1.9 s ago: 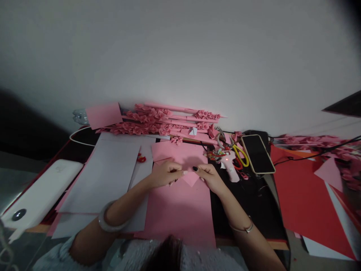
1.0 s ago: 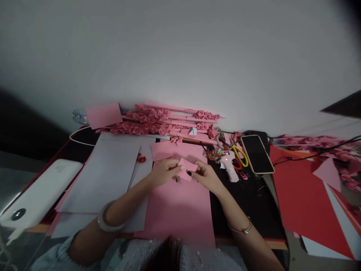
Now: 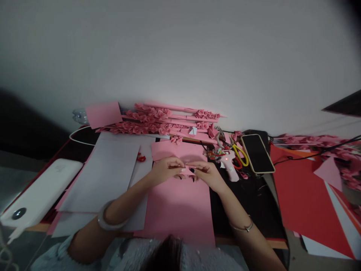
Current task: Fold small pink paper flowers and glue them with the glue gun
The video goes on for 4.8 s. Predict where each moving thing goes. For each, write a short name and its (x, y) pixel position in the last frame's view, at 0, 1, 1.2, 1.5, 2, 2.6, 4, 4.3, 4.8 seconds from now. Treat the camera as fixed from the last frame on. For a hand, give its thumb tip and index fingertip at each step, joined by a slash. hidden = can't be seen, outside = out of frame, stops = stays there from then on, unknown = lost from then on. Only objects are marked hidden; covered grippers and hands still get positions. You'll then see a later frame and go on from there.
small pink folded paper: (187, 171) (186, 170) (186, 170) (186, 170) (186, 170) (186, 170) (186, 177) (186, 178) (190, 175)
left hand: (185, 170)/(184, 168) (185, 169)/(186, 166) (184, 169)/(185, 166) (184, 168)/(185, 167) (185, 169)/(185, 167) (184, 168)/(185, 168) (186, 173)/(183, 177) (188, 173)/(177, 176) (188, 180)/(190, 171)
right hand: (191, 171)/(186, 165) (189, 170)/(185, 166) (189, 170)/(185, 165) (189, 169)/(185, 164) (189, 170)/(184, 164) (189, 170)/(185, 165) (190, 169)/(199, 178) (189, 169)/(200, 178) (193, 166)/(202, 178)

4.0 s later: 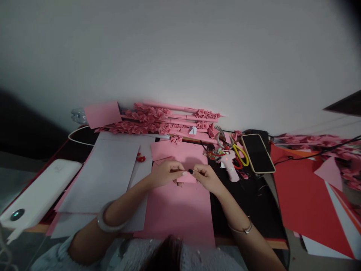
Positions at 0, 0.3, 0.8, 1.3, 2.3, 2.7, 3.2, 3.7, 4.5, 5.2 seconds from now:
small pink folded paper: (186, 178) (186, 178) (190, 175) (188, 168) (188, 170) (186, 169) (186, 170) stops
left hand: (186, 174)/(183, 177) (188, 174)/(177, 177) (188, 180)/(189, 171) (183, 167)/(181, 175) (182, 166)/(185, 166) (185, 170)/(185, 164) (185, 173)/(188, 168) (185, 169)/(187, 169) stops
right hand: (190, 170)/(199, 178) (189, 170)/(200, 178) (193, 166)/(202, 178) (189, 168)/(190, 171) (196, 169)/(190, 166) (190, 171)/(187, 163) (190, 169)/(189, 167) stops

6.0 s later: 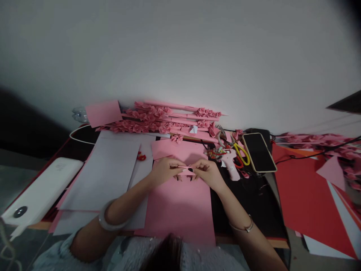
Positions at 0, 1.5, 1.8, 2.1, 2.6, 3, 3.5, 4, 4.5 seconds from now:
small pink folded paper: (186, 172) (187, 177) (186, 174) (185, 176) (185, 174) (188, 171) (189, 169) (187, 167) (189, 162)
left hand: (184, 169)/(189, 170) (184, 175)/(183, 177) (185, 172)/(182, 175) (184, 171)/(185, 174) (183, 170)/(174, 173) (186, 177)/(185, 165) (187, 169)/(186, 171) (184, 162)/(184, 166) (189, 159)/(187, 162)
right hand: (190, 169)/(191, 169) (188, 170)/(200, 175) (190, 167)/(198, 174) (188, 170)/(193, 175) (189, 169)/(194, 173) (190, 166)/(193, 168) (191, 169)/(190, 163) (191, 164)/(191, 164) (195, 160)/(194, 165)

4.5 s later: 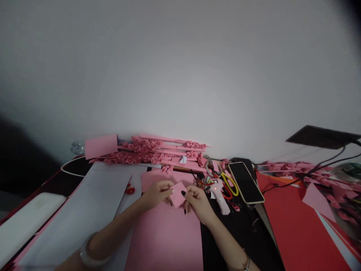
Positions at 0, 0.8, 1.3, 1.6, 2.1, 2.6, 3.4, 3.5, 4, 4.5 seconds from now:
left hand: (178, 190)/(176, 194) (172, 190)/(175, 196) (177, 199)/(178, 191) (175, 196)/(175, 206) (173, 195)/(167, 202) (178, 196)/(177, 199) (175, 191)/(177, 189) (176, 193)/(177, 191) (177, 192)/(175, 201) (175, 190)/(172, 205)
right hand: (183, 191)/(183, 197) (195, 193)/(190, 194) (194, 190)/(191, 191) (191, 191)/(184, 188) (180, 200)/(179, 207) (185, 193)/(183, 196) (187, 198)/(187, 195) (187, 196)/(188, 198) (186, 194)/(189, 203) (184, 200)/(184, 213)

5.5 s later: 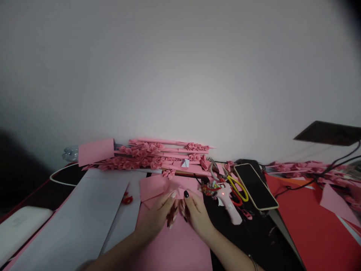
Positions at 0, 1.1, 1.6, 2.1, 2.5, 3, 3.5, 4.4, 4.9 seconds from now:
small pink folded paper: (180, 194) (182, 204) (179, 203) (179, 206) (179, 204) (177, 202) (179, 197) stops
left hand: (178, 192)/(175, 209) (178, 201)/(176, 219) (177, 201)/(176, 216) unknown
right hand: (185, 191)/(184, 208) (183, 201)/(184, 216) (180, 204)/(179, 216) (180, 207)/(178, 218) (181, 205)/(180, 218) (177, 205)/(182, 221) (180, 200)/(187, 204) (179, 200)/(182, 210) (176, 204)/(180, 209)

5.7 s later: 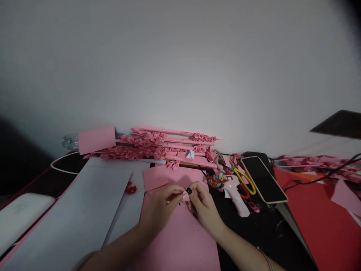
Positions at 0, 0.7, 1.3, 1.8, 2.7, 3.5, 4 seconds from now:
left hand: (183, 195)/(187, 195) (181, 192)/(183, 192) (182, 192)/(182, 195) (182, 193)/(181, 197) (183, 193)/(183, 194) (183, 194)/(175, 193) (182, 192)/(175, 192)
right hand: (188, 189)/(191, 196) (186, 191)/(189, 194) (183, 195)/(185, 201) (183, 194)/(186, 202) (186, 190)/(189, 199) (191, 185)/(192, 198) (188, 188)/(191, 199)

